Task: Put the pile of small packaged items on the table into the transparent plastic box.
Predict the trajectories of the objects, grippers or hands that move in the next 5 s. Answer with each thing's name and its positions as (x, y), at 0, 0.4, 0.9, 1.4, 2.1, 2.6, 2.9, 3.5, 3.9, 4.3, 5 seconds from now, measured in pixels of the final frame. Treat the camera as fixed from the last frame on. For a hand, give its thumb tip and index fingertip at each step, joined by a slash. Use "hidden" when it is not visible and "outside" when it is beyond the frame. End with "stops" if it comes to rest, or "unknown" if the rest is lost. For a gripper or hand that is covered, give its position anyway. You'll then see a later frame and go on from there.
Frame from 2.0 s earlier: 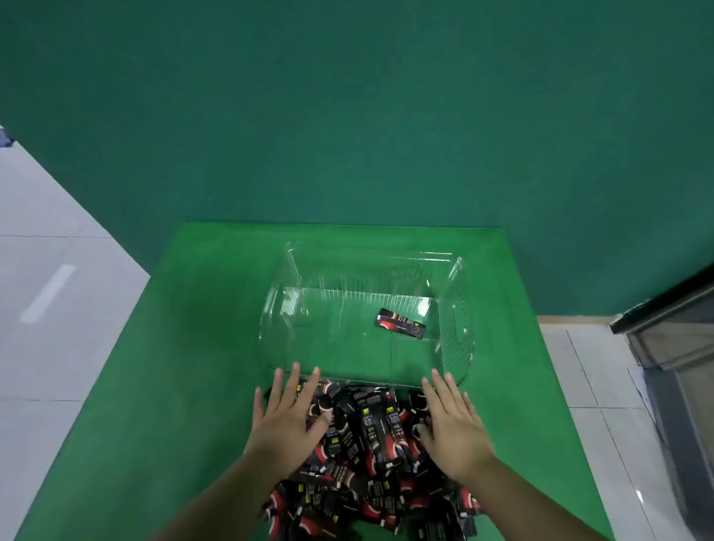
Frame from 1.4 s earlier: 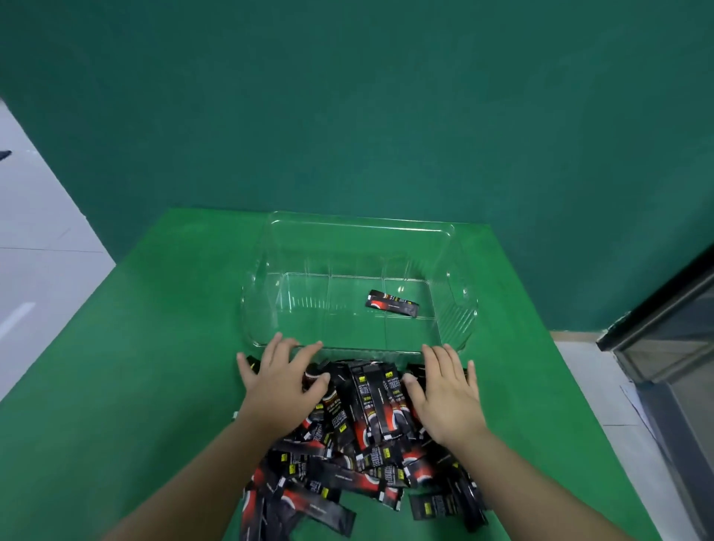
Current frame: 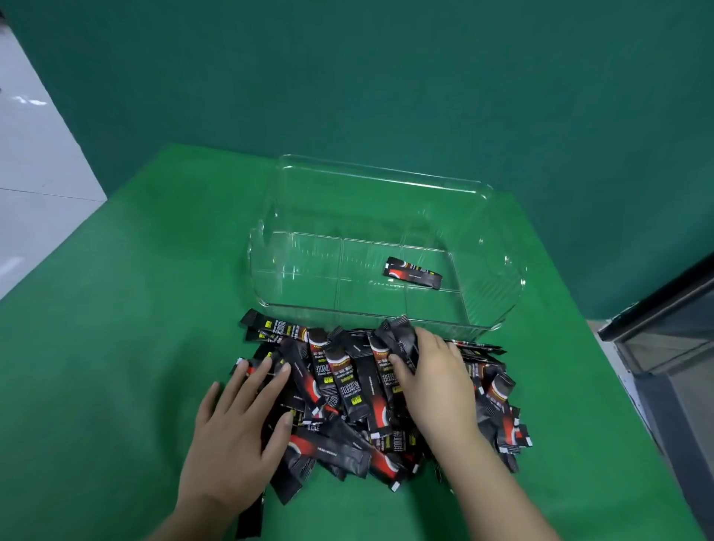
left hand: (286, 412)/(287, 366) (285, 411)/(286, 367) (285, 411)/(285, 368) (285, 411)/(283, 366) (285, 407)/(268, 373) (292, 419)/(280, 359) (289, 411)/(287, 364) (286, 409)/(285, 366) (287, 410)/(275, 367) (286, 411)/(271, 360) (292, 411)/(281, 356)
right hand: (392, 345)/(415, 314) (405, 336)/(425, 301) (387, 299)/(417, 256) (330, 381)/(381, 324) (385, 348)/(366, 314) (412, 281)/(425, 246) (405, 361)/(412, 324) (410, 404)/(386, 353) (436, 396)/(407, 350) (444, 309)/(429, 277) (445, 471)/(488, 389)

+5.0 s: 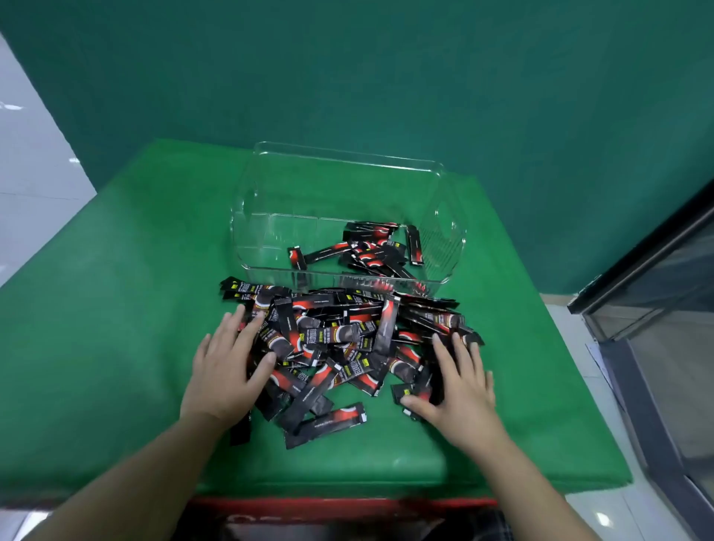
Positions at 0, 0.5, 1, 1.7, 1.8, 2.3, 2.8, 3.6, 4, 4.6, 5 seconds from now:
pile of black and red sachets: (344, 351) (344, 351) (348, 346) (344, 348) (343, 347) (347, 330) (346, 325) (347, 310) (347, 341) (356, 352) (350, 340)
left hand: (272, 350)/(262, 312) (292, 448)/(296, 363) (307, 408)/(318, 351) (231, 390)/(295, 340) (258, 393)/(308, 329) (289, 352)/(314, 311) (295, 307)/(318, 292) (341, 260)/(334, 240) (332, 290)/(332, 276) (351, 427)/(357, 331) (326, 366)/(324, 293)
right hand: (400, 394)/(436, 330) (402, 394)/(441, 337) (395, 379)/(420, 324) (430, 391)/(432, 328) (413, 385)/(419, 321) (417, 340)/(395, 287) (436, 310)/(409, 288) (381, 266)/(390, 257) (391, 295)/(399, 281) (358, 428)/(380, 328) (367, 372)/(375, 298)

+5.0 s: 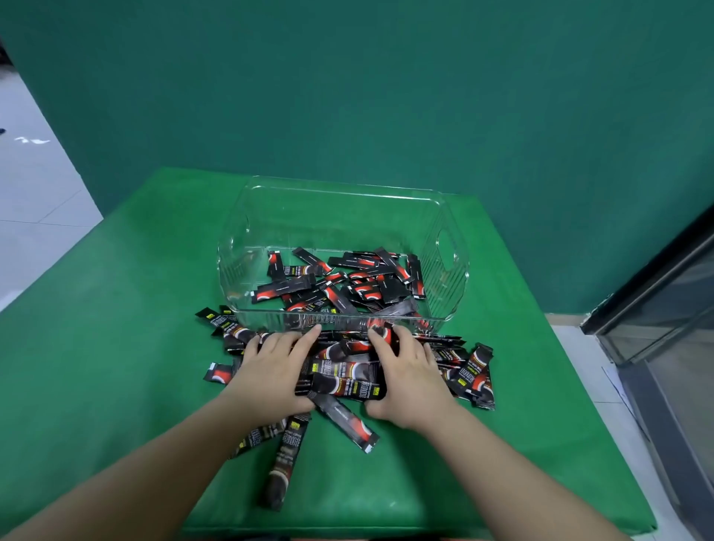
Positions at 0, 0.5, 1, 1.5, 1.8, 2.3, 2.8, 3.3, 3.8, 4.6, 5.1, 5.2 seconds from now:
pile of black and red sachets: (344, 368) (346, 361) (347, 344) (363, 238) (346, 335) (346, 335) (353, 362) (344, 355) (341, 346) (347, 267) (342, 283) (342, 283)
left hand: (320, 395)/(319, 318) (306, 356)/(328, 314) (291, 327)/(322, 301) (313, 229)/(326, 208) (324, 281)/(322, 237) (285, 374)/(294, 331) (308, 403)/(319, 329) (292, 380)/(281, 324) (254, 350)/(277, 326) (312, 263)/(301, 215) (339, 376)/(351, 322) (343, 374)/(361, 337)
right hand: (362, 402)/(371, 322) (408, 364)/(378, 323) (415, 347)/(382, 318) (415, 261)/(408, 235) (398, 309)/(398, 277) (425, 429)/(439, 335) (414, 426)/(428, 334) (399, 380)/(410, 324) (420, 362)/(406, 339) (378, 271)/(410, 229) (433, 372)/(451, 332) (443, 376)/(457, 342)

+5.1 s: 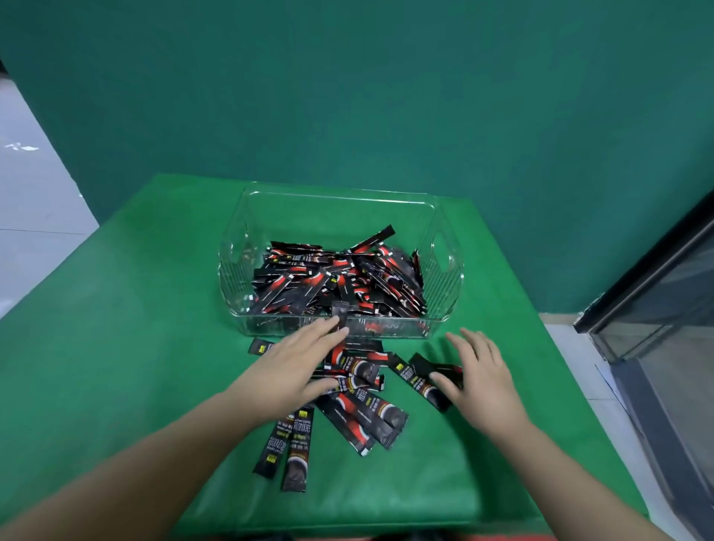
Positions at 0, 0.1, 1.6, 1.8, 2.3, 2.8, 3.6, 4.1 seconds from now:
pile of black and red sachets: (340, 288) (340, 288) (344, 321) (346, 320) (355, 277) (344, 278) (344, 285) (344, 284)
left hand: (339, 377)/(350, 325) (343, 376)/(359, 339) (319, 378)/(311, 343) (317, 376)/(308, 357) (333, 276)/(326, 272) (336, 302)/(342, 265) (368, 375)/(352, 337) (299, 373)/(329, 352)
right hand: (430, 372)/(447, 333) (440, 376)/(454, 342) (390, 379)/(381, 343) (409, 385)/(390, 347) (410, 293)/(406, 260) (372, 306)/(380, 272) (398, 388)/(415, 369) (429, 379)/(430, 382)

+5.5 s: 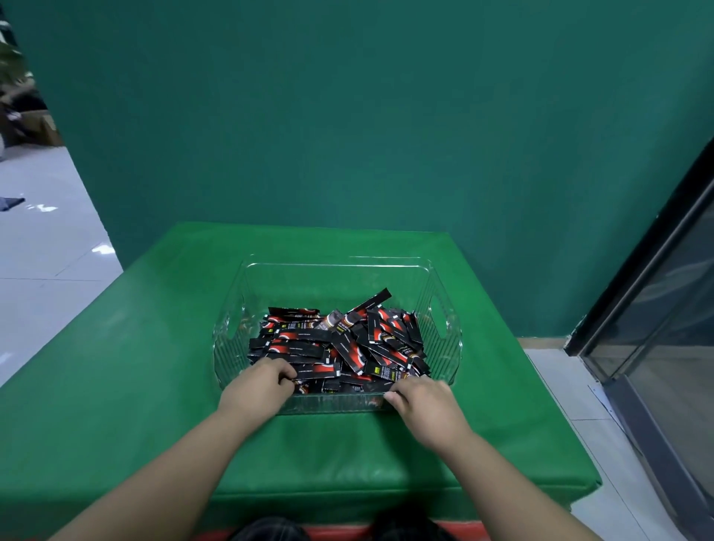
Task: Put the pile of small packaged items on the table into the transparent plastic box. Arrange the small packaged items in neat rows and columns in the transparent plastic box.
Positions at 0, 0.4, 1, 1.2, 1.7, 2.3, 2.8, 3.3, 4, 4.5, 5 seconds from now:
transparent plastic box: (337, 332) (341, 367) stops
pile of black and red sachets: (337, 350) (337, 350) (337, 350) (337, 350) (338, 403) (331, 387) (323, 387) (321, 390) (309, 390) (315, 392) (322, 393)
left hand: (287, 375)/(294, 370) (284, 414)/(295, 408) (314, 392)/(301, 355) (316, 398)/(306, 359) (324, 399)/(308, 362) (315, 345)/(309, 329) (315, 343)/(305, 325) (334, 356)/(346, 343) (314, 339)/(315, 317) (302, 338)/(314, 317) (310, 346)/(315, 330)
right hand: (384, 387)/(389, 392) (391, 431)/(397, 435) (397, 389)/(403, 398) (393, 393)/(407, 364) (378, 360)/(420, 349) (387, 340)/(405, 352) (345, 359)/(362, 330) (379, 337)/(377, 330) (340, 341)/(332, 345) (321, 349)/(311, 346) (374, 379)/(401, 364)

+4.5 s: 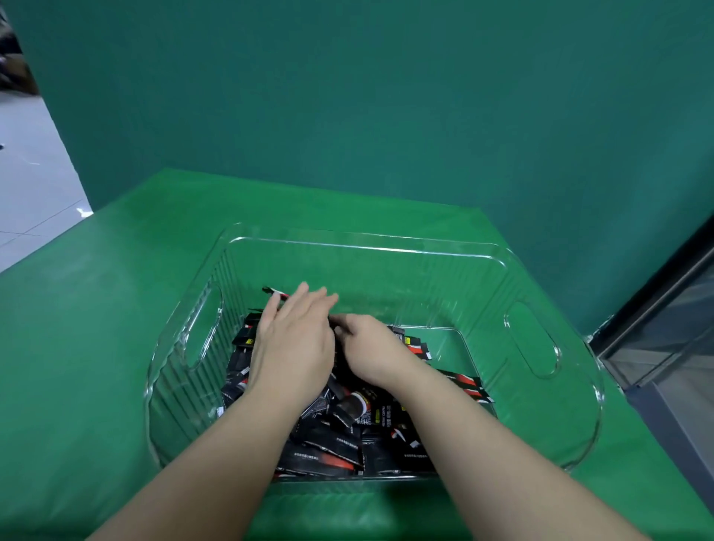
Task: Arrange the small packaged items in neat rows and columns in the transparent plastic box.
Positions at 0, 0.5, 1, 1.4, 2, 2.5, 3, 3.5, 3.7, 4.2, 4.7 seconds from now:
pile of black and red sachets: (348, 393) (359, 391) (347, 388) (353, 388) (341, 381) (336, 377) (332, 373) (336, 376) (337, 381) stops
left hand: (318, 311)/(333, 284) (327, 323)/(332, 303) (331, 312)/(336, 298) (331, 329)/(335, 308) (305, 380)/(308, 344) (325, 383)/(291, 323) (302, 366)/(297, 310) (306, 348)/(316, 303) (312, 355)/(322, 321) (307, 354)/(307, 313) (319, 359)/(307, 308)
right hand: (340, 329)/(326, 323) (413, 374)/(443, 355) (374, 371)/(389, 348) (372, 386)/(402, 342) (381, 361)/(397, 376) (347, 345)/(377, 346) (321, 354)/(332, 355) (339, 366)/(304, 362) (380, 344)/(350, 347) (345, 359)/(385, 350) (359, 347)/(385, 360)

